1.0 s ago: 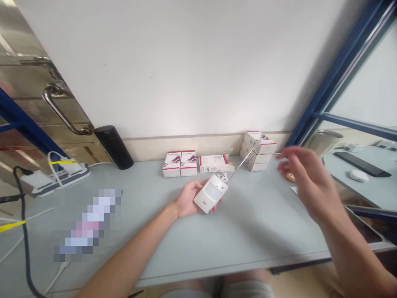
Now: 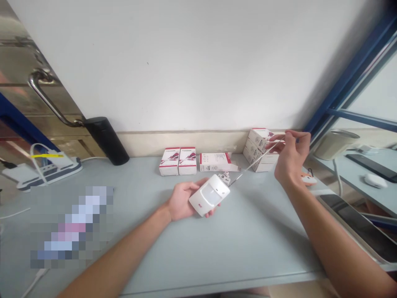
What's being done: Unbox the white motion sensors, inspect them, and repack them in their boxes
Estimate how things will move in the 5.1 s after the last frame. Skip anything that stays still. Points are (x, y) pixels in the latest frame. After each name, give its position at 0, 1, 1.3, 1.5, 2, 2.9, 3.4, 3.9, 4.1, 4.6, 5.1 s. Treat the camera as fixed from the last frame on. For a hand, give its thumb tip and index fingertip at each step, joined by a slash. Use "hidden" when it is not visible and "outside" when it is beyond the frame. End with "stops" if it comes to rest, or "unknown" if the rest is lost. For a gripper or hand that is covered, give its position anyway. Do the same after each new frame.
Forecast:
white motion sensor: (210, 195) (202, 181) (203, 182) (202, 181) (198, 177) (206, 187) (207, 186) (201, 178) (201, 178) (209, 178) (210, 179)
clear plastic bag: hidden hidden hidden (228, 143) (234, 164) (228, 165) (226, 163) (210, 148) (209, 150) (213, 153) (213, 158)
left hand: (202, 189)/(215, 183) (195, 178)/(206, 173) (196, 179)/(206, 172) (194, 178)/(204, 171) (190, 176)/(197, 166) (200, 182)/(210, 172) (201, 180)/(207, 168) (194, 175)/(198, 166) (194, 175)/(198, 168) (203, 177)/(202, 169) (208, 180)/(207, 169)
right hand: (285, 133)/(287, 137) (231, 156)/(232, 146) (231, 151)/(229, 147) (242, 146)/(241, 139) (247, 147)/(246, 144) (242, 149)/(240, 147) (242, 149)/(239, 146) (233, 155)/(235, 154) (216, 169)/(216, 175) (216, 174)/(222, 178) (215, 182)/(221, 182)

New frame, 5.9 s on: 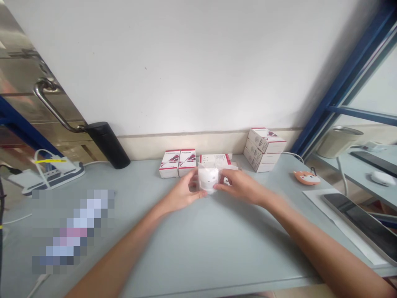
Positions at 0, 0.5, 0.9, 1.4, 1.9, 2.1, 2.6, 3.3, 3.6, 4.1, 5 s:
white motion sensor: (208, 180) (206, 179) (190, 166) (197, 170) (194, 169) (195, 170) (199, 171) (205, 185) (203, 183) (205, 184) (210, 176)
clear plastic bag: (208, 175) (206, 177) (190, 167) (197, 170) (196, 170) (196, 171) (199, 171) (206, 184) (205, 182) (206, 183) (210, 176)
left hand: (209, 192)/(209, 171) (213, 195)/(211, 178) (190, 162)/(193, 160) (193, 165)/(198, 160) (194, 167)/(196, 160) (197, 168)/(198, 161) (202, 174)/(188, 154) (209, 198)/(213, 175) (209, 194)/(209, 171) (214, 193)/(212, 172) (204, 190)/(214, 178)
right hand: (215, 186)/(222, 186) (209, 197)/(215, 191) (215, 181)/(218, 185) (217, 176)/(215, 180) (217, 169)/(217, 171) (217, 166)/(214, 166) (215, 172)/(223, 174) (216, 173)/(216, 174) (210, 184)/(210, 173) (213, 176)/(215, 181) (222, 171)/(224, 175)

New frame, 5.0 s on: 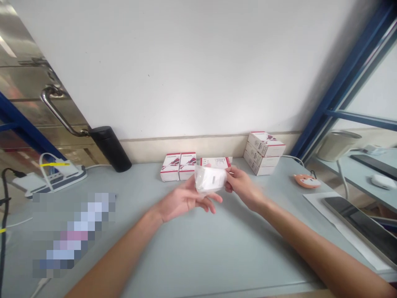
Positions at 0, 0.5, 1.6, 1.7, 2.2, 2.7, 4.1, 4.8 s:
white motion sensor: (210, 179) (206, 177) (203, 195) (202, 190) (205, 185) (246, 148) (229, 163) (222, 164)
clear plastic bag: (210, 179) (206, 177) (203, 195) (202, 189) (205, 183) (248, 146) (231, 160) (224, 161)
white and red cardboard box: (215, 164) (215, 164) (215, 164) (215, 164) (215, 164) (222, 165) (201, 184) (204, 185)
left hand: (205, 193)/(215, 181) (208, 182)/(206, 177) unknown
right hand: (222, 174)/(225, 178) (222, 170)/(224, 179) (200, 218)/(194, 181) (203, 212)/(194, 179) (210, 205)/(197, 180) (233, 160)/(245, 142) (226, 179)/(229, 159) (229, 179)/(222, 150)

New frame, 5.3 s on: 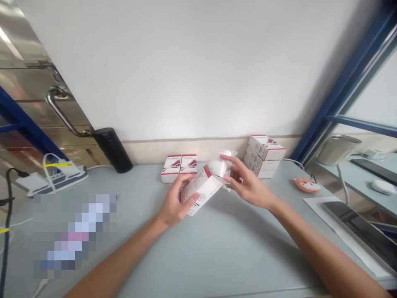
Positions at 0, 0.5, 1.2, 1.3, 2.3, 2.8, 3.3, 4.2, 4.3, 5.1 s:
white motion sensor: (220, 169) (214, 169) hidden hidden (207, 192) (197, 178) (198, 179) hidden hidden hidden
clear plastic bag: (223, 166) (221, 163) hidden hidden (207, 190) (197, 178) (198, 178) hidden hidden hidden
white and red cardboard box: (202, 190) (199, 187) (203, 186) (203, 184) (207, 197) (197, 182) (198, 183) (203, 191) (204, 189) (205, 187)
small white mounting bracket: (228, 185) (228, 185) (228, 185) (228, 185) (226, 185) (225, 185) (221, 184) (206, 194) (207, 194) (212, 190)
left hand: (197, 193)/(196, 179) (195, 189)/(193, 177) (199, 198)/(196, 180) (200, 197)/(196, 176) (206, 204)/(203, 190) (196, 190)/(186, 181) (197, 191)/(186, 180) (206, 198)/(199, 194) (205, 196)/(202, 191) (207, 196)/(211, 185)
right hand: (225, 177)/(221, 159) (224, 182)/(217, 161) (231, 173)/(213, 180) (231, 173)/(212, 176) (233, 188)/(220, 183) (221, 184)/(219, 180) (220, 185)/(215, 184) (215, 192)/(209, 193) (213, 194)/(208, 198) (221, 190)/(210, 186)

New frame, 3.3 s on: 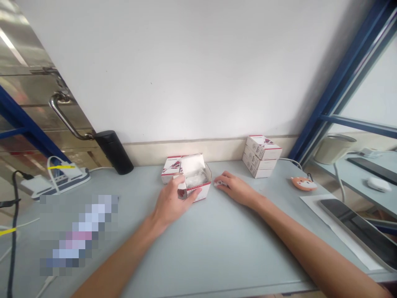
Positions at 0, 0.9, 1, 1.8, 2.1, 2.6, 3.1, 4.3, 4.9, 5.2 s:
white and red cardboard box: (197, 183) (202, 190) (202, 189) (203, 186) (203, 186) (202, 187) (201, 188) (199, 188) (202, 191) (204, 192)
small white mounting bracket: (219, 184) (204, 193) (204, 193) (209, 188) (211, 186) (209, 186) (206, 183) (201, 181) (200, 180) hidden
left hand: (196, 191)/(185, 180) (204, 197)/(198, 194) (203, 196)/(200, 190) (205, 195)/(208, 184) (208, 195)/(207, 183) (206, 194)/(205, 182) (202, 192)/(201, 180) (200, 190)/(198, 177) (199, 189)/(195, 172) (201, 191)/(199, 179)
right hand: (218, 185)/(214, 184) (212, 190)/(207, 192) (210, 193)/(206, 196) (218, 189)/(206, 185) (219, 178)/(215, 176) (216, 184)/(208, 182) (220, 186)/(206, 177) (218, 190)/(203, 185) (213, 185)/(208, 180) (213, 186)/(216, 171)

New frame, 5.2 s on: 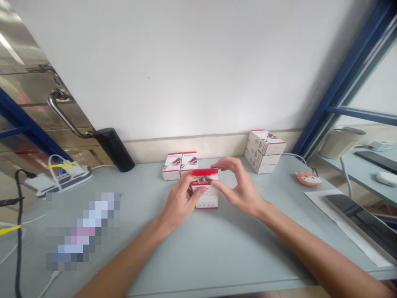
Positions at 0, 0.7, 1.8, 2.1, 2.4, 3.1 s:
white and red cardboard box: (205, 189) (204, 191) (198, 184) (190, 166) (168, 160) (169, 154)
left hand: (202, 188)/(200, 176) (198, 189)/(200, 176) (182, 175)/(184, 171) (174, 170)/(176, 163) (156, 169)/(160, 161) (163, 168)/(162, 160)
right hand: (214, 183)/(217, 168) (214, 190)/(206, 184) (202, 199)/(204, 175) (194, 179)/(192, 166) (168, 176)/(160, 170) (164, 168)/(157, 163)

